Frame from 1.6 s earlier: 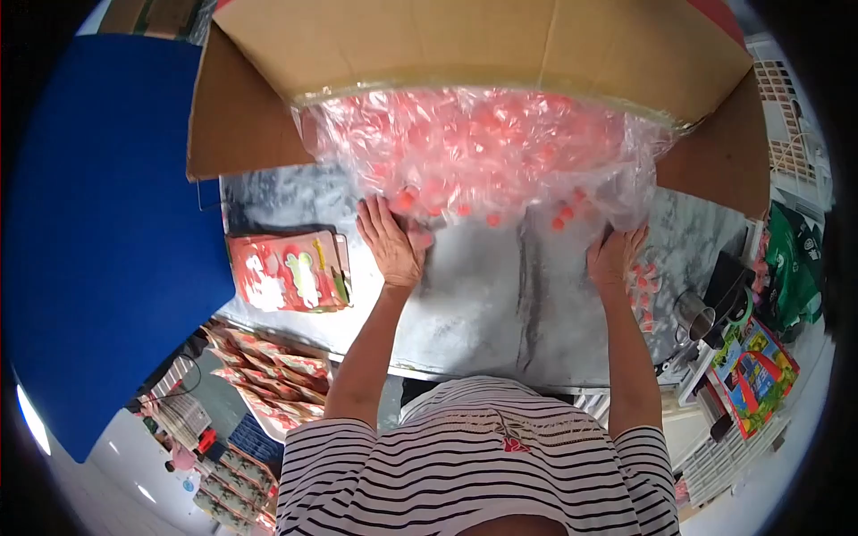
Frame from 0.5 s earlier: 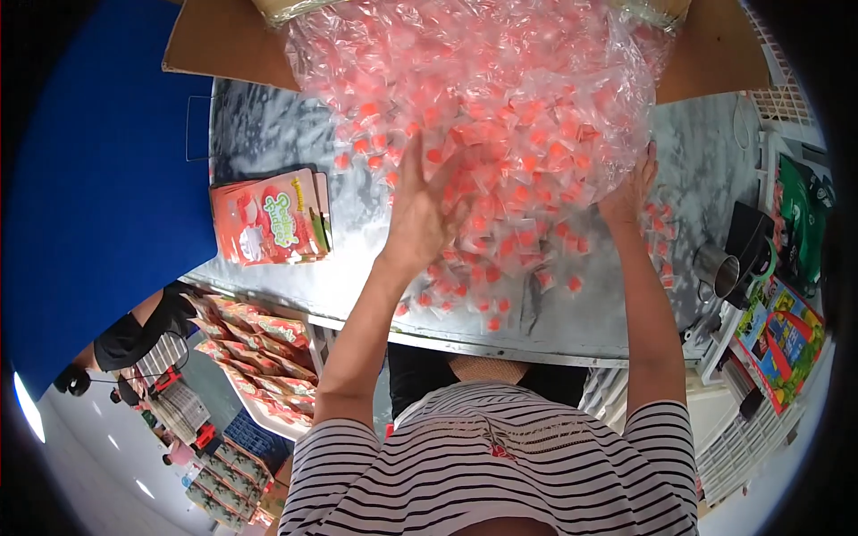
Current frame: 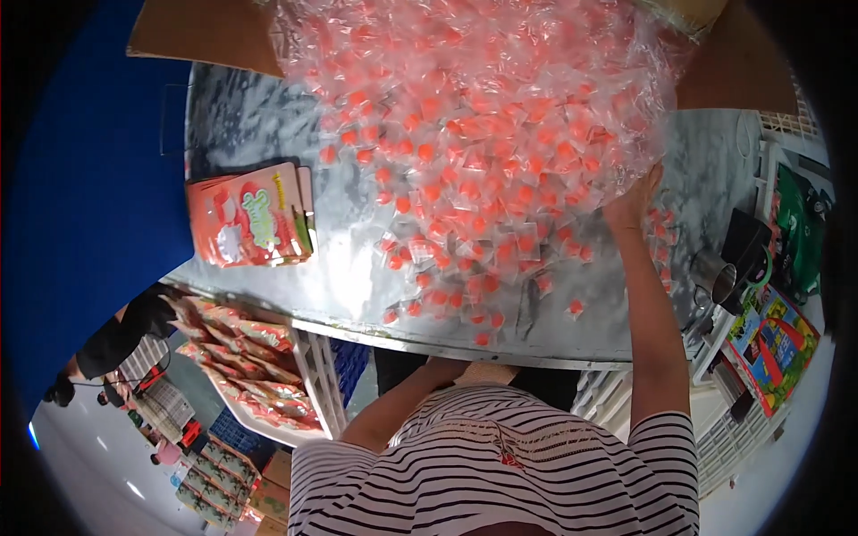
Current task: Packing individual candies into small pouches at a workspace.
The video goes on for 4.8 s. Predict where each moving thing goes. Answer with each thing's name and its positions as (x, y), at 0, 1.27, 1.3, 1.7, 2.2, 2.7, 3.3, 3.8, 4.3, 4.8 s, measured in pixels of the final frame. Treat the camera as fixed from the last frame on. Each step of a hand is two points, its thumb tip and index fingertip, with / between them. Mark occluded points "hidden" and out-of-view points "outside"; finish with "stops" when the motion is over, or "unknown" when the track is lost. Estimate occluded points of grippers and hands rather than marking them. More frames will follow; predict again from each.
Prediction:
red Peeled Fudge pouch: (245, 217) (245, 217) (245, 217) (245, 217) (245, 217) (246, 198) (239, 209) (402, 323) (415, 359) (407, 345)
left hand: (479, 351)/(481, 333) (462, 290)/(462, 269) (461, 288)/(462, 267) (385, 334)/(368, 316) (364, 233)/(335, 209) (317, 186)/(300, 179) (258, 208)/(259, 213) (452, 331)/(452, 314) (396, 324)/(402, 305) (412, 351)/(443, 330)
right hand: (598, 170)/(637, 140) (626, 154)/(647, 133) (627, 158)/(645, 136) (481, 322)/(500, 286) (498, 251)/(516, 222) (504, 249)/(520, 223) (488, 252)/(501, 229) (448, 291)/(450, 286) (429, 316)/(448, 314) (434, 332)/(439, 329)

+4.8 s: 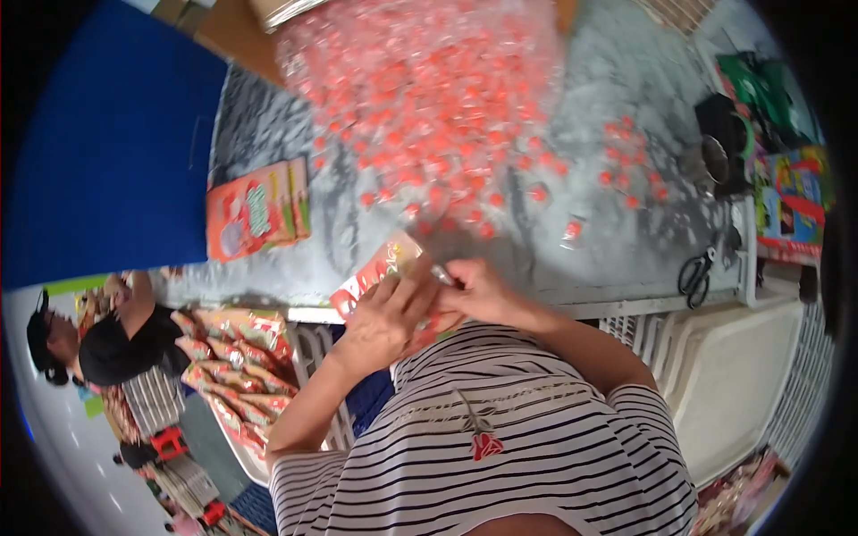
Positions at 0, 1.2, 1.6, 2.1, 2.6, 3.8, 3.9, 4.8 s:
red Peeled Fudge pouch: (391, 284) (409, 312) (426, 303) (419, 301) (427, 294) (419, 304) (428, 295) (417, 306)
handful of wrapped red candies: (543, 167) (543, 167) (543, 167) (540, 176) (558, 221) (480, 282) hidden hidden
left hand: (407, 315)/(433, 272) (432, 359)/(438, 343) (436, 318)/(437, 308) (431, 314)/(434, 303) (455, 289)/(457, 276) (477, 330)/(479, 321) (463, 321)/(463, 310) (462, 327)/(467, 318)
right hand: (429, 292)/(438, 295) (458, 280)/(452, 275) (533, 239)/(556, 195) (521, 193)/(526, 164) (551, 196)/(548, 210) (483, 298)/(465, 272) (496, 281)/(482, 258) (458, 295)/(452, 287)

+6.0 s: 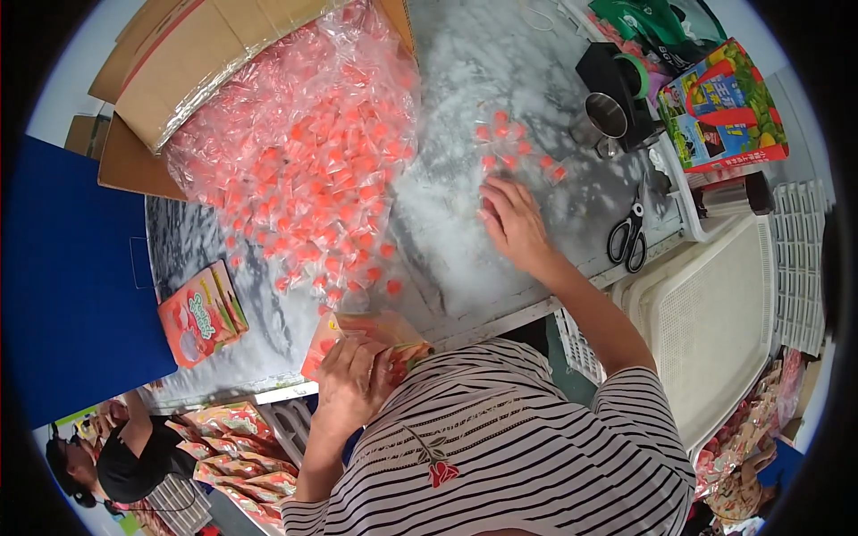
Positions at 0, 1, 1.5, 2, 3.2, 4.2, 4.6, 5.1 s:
handful of wrapped red candies: (499, 177) (496, 216) (470, 218) (486, 229) (366, 300) hidden hidden hidden
handful of wrapped red candies: hidden (511, 138) (511, 138) (511, 138) (511, 138) (511, 138) (512, 130) (505, 179)
left hand: (385, 354)/(381, 348) (384, 354)/(381, 347) (382, 354)/(379, 348) (386, 344)/(381, 337) (411, 353)/(404, 346) (364, 355)/(357, 353) (374, 350)/(366, 345) (381, 345)/(374, 342)
right hand: (484, 213)/(483, 185) (515, 222)/(518, 189) (461, 231)/(459, 198) (467, 222)/(464, 220) (367, 264)/(364, 272) (471, 227)/(482, 194) (489, 153)/(530, 110) (495, 176)/(497, 163)

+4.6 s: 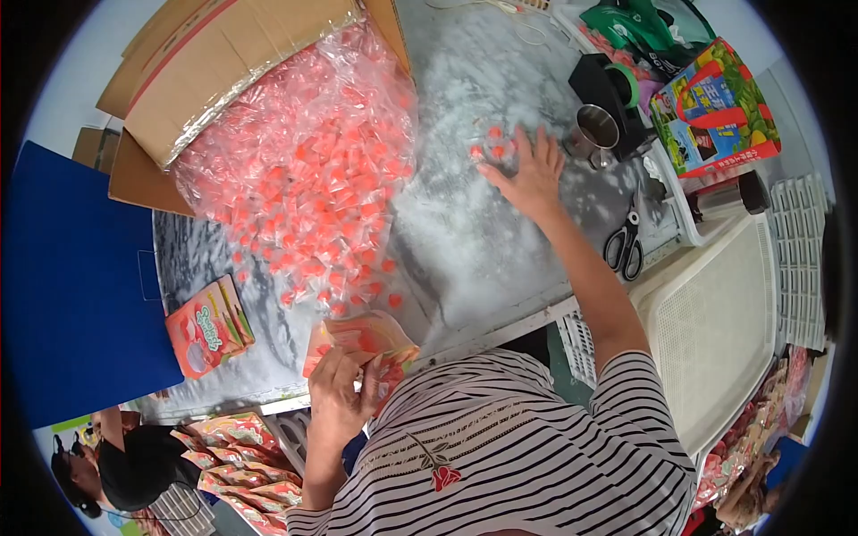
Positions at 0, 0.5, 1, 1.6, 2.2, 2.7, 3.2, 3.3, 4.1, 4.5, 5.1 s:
red Peeled Fudge pouch: (362, 348) (355, 350) (328, 351) (310, 360) (347, 358) (374, 363) (372, 362) (348, 365) (358, 357) (368, 359) (340, 390)
handful of wrapped red candies: (507, 147) (501, 196) (352, 308) (325, 333) hidden hidden hidden hidden hidden hidden hidden
left hand: (376, 364)/(368, 359) (383, 359)/(376, 356) (390, 353)/(384, 344) (384, 358)/(371, 356) (342, 377)/(285, 318) (364, 362)/(381, 329) (348, 359)/(369, 329) (334, 355)/(362, 331) (326, 335)/(341, 330) (360, 335)/(363, 318) (318, 359)/(315, 337)
right hand: (485, 171)/(523, 127) (491, 194)/(493, 181) (355, 299)/(340, 278) (345, 332)/(311, 305) (407, 362)/(397, 361) (422, 400)/(399, 360) (422, 363)/(408, 340) (399, 351)/(371, 329) (392, 294)/(389, 295) (391, 323)/(378, 311) (361, 322)/(352, 310)

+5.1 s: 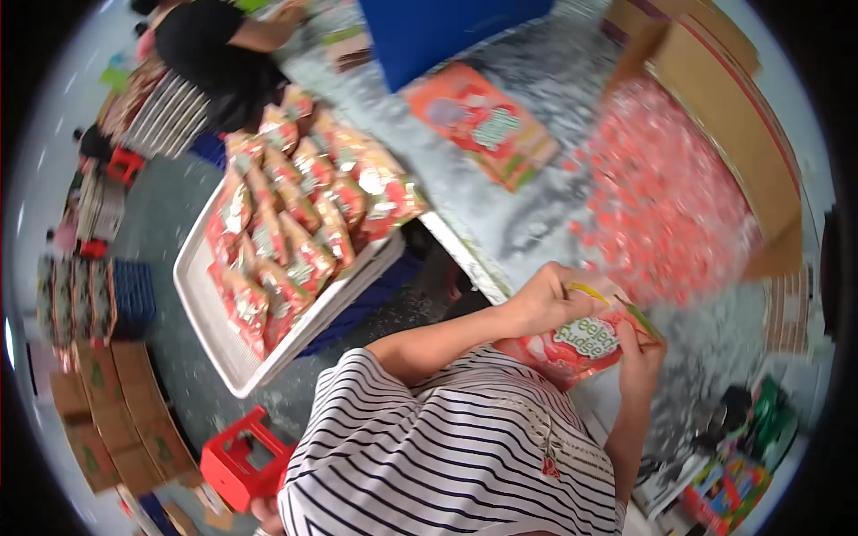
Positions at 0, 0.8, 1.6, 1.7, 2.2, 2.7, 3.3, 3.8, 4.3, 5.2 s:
red Peeled Fudge pouch: (579, 336) (307, 203) (211, 229) (215, 217) (209, 228) (209, 228) hidden hidden hidden hidden
red Peeled Fudge pouch: (476, 121) (476, 121) (476, 121) (476, 121) (477, 118) (534, 229) (563, 330) (568, 312) (541, 315) (515, 307)
left hand: (599, 306)/(609, 294) (378, 246)/(315, 191) (214, 232)/(209, 221) (222, 221)/(218, 216) (272, 228)/(268, 219) (490, 279)/(544, 261) (549, 337)/(566, 328) (546, 344)/(556, 333) (542, 346)/(546, 337) (523, 329)/(525, 323)
right hand: (615, 324)/(614, 309) (370, 217)/(361, 197) (537, 200)/(547, 198) (533, 180)/(548, 193) (514, 140)/(532, 152) (532, 259)/(535, 271) (572, 329)/(568, 336) (567, 323)/(564, 324) (581, 317)/(588, 307) (622, 344)/(640, 331)

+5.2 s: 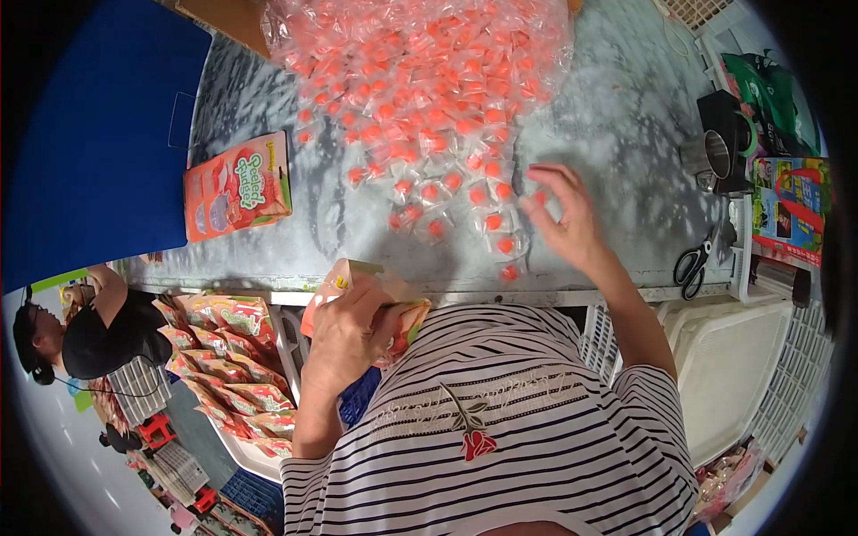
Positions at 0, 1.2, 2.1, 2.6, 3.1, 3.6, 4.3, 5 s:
red Peeled Fudge pouch: (366, 308) (374, 302) (378, 300) (378, 292) (381, 288) (399, 240) (391, 238) (272, 288)
handful of wrapped red candies: (499, 228) (515, 243) (510, 245) (478, 247) (518, 251) (453, 201) hidden hidden
left hand: (394, 314)/(390, 309) (407, 308)/(402, 302) (406, 305)/(404, 293) (408, 301)/(397, 289) (403, 298)/(396, 286) (457, 270)/(455, 251) (476, 253)/(461, 242) (220, 316)/(208, 301)
right hand: (525, 204)/(531, 173) (497, 266)/(492, 232) (490, 271)/(502, 213) (464, 284)/(453, 238) (502, 276)/(500, 240) (449, 165)/(438, 170) (491, 218)/(473, 194) (469, 151)/(459, 138)

